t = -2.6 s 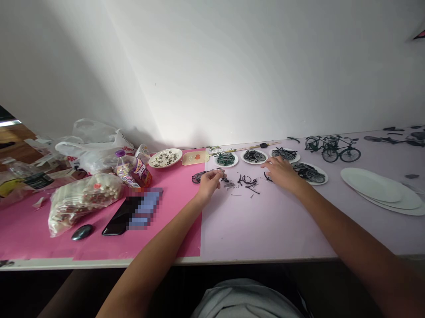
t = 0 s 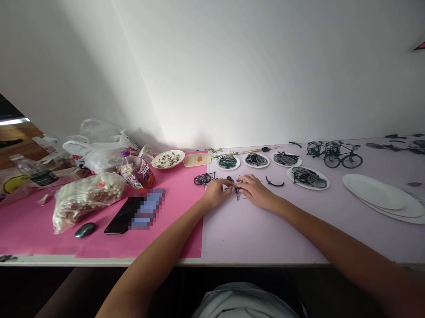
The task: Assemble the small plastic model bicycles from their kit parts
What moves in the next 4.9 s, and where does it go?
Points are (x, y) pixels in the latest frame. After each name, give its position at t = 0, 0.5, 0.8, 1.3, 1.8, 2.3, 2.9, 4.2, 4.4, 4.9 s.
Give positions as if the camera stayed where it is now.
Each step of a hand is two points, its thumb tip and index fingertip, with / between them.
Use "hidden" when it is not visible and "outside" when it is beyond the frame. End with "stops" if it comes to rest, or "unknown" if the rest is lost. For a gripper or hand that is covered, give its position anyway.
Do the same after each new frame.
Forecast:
left hand: (231, 188)/(234, 187) (230, 185)/(230, 183) (229, 184)/(230, 183) (231, 183)/(230, 183) (230, 178)/(229, 182) (233, 183)/(232, 187) (236, 188)/(235, 193) (238, 187)/(237, 189) stops
right hand: (241, 190)/(233, 188) (243, 188)/(239, 193) (243, 185)/(240, 189) (239, 190)/(238, 194) (244, 180)/(237, 182) (245, 179)/(248, 181) (235, 196)/(235, 187) (236, 191)/(241, 185) stops

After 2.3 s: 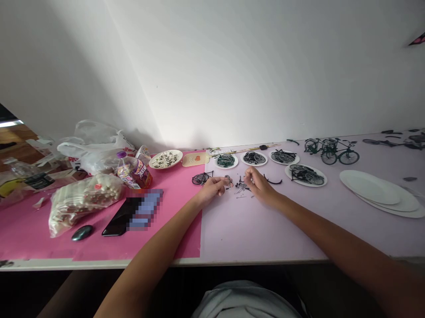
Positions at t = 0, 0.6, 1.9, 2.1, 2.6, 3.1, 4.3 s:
left hand: (231, 181)/(230, 186) (234, 187)/(233, 192) (236, 185)/(235, 188) (236, 185)/(233, 188) (236, 185)/(232, 188) (238, 186)/(231, 189) (234, 182)/(231, 183)
right hand: (243, 177)/(246, 180) (233, 195)/(233, 185) (235, 190)/(239, 184) (235, 190)/(238, 182) (234, 190)/(239, 183) (234, 190)/(236, 180) (241, 180)/(236, 179)

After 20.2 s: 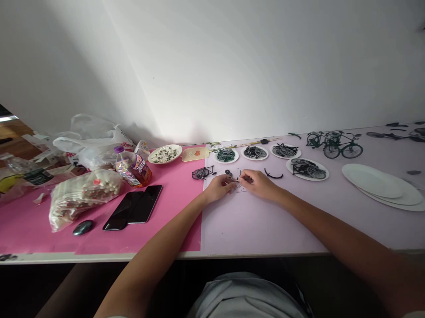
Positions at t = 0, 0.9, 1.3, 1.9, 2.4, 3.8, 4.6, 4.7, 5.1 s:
right hand: (240, 180)/(243, 184) (242, 172)/(243, 176) (240, 177)/(240, 179) (241, 177)/(242, 179) (238, 179)/(244, 182) (238, 179)/(246, 187) (233, 186)/(233, 172) stops

